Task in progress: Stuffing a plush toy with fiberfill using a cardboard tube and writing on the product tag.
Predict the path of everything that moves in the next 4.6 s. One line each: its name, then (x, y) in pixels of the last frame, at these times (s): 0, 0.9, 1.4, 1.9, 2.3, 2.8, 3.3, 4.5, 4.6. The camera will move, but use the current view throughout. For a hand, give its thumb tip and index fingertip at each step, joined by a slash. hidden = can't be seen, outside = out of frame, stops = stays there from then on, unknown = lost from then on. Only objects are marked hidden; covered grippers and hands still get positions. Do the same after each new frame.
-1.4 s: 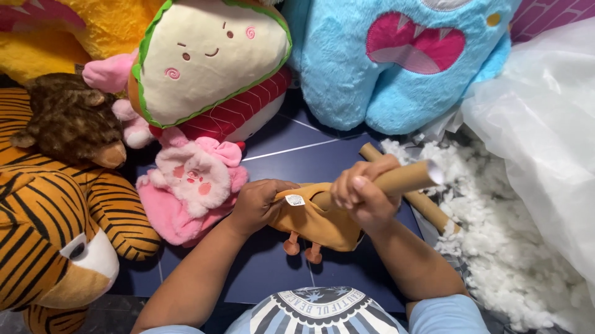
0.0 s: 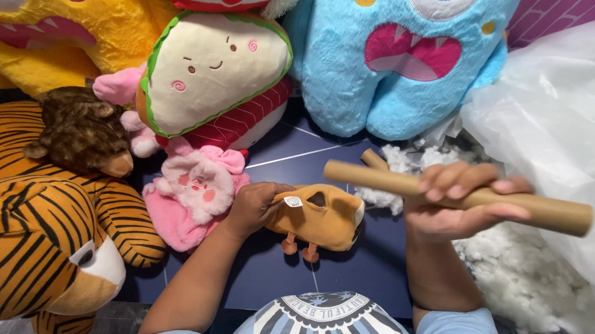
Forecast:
long cardboard tube: (446, 196) (339, 149) (311, 164) (311, 167) (311, 167) (311, 167) (311, 167) (457, 178) (451, 194)
small clump of white fiberfill: (377, 198) (377, 198) (377, 198) (372, 177) (318, 179) (320, 192) (322, 204) stops
left hand: (287, 200)/(291, 189) (296, 204)/(290, 202) (295, 201)/(289, 199) (294, 198)/(290, 197) (288, 191)/(284, 191) (296, 195)/(291, 196) (294, 194)/(289, 194) (293, 199)/(292, 191) (293, 199)/(294, 191)
right hand: (516, 218)/(497, 187) (363, 156)/(370, 136) (370, 191)/(364, 173) (376, 179)/(360, 167) (333, 208)/(310, 180) (316, 217)/(312, 220) (341, 208)/(333, 195) (449, 168)/(456, 168) (443, 184)/(444, 185)

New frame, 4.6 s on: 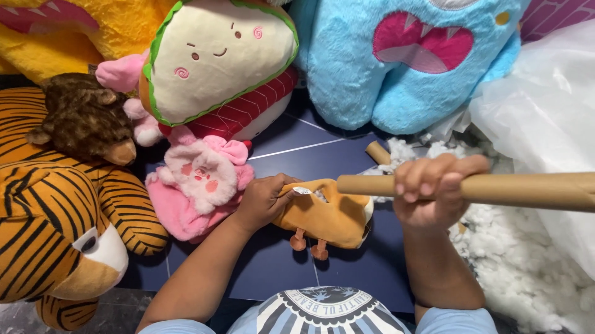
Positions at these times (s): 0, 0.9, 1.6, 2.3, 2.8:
long cardboard tube: (460, 188) (380, 197) (363, 199) (392, 234) (365, 218)
orange bread-shaped plush with small legs: (324, 216) (320, 218) (318, 224) (327, 226) (319, 229)
left hand: (297, 192)/(298, 183) (299, 189)/(295, 188) (310, 204)/(306, 198) (309, 209)/(306, 203) (301, 206)/(307, 194)
right hand: (451, 178)/(453, 180) (399, 209)/(414, 178) (347, 191)/(356, 208) (413, 245)/(416, 263) (368, 217)/(372, 235)

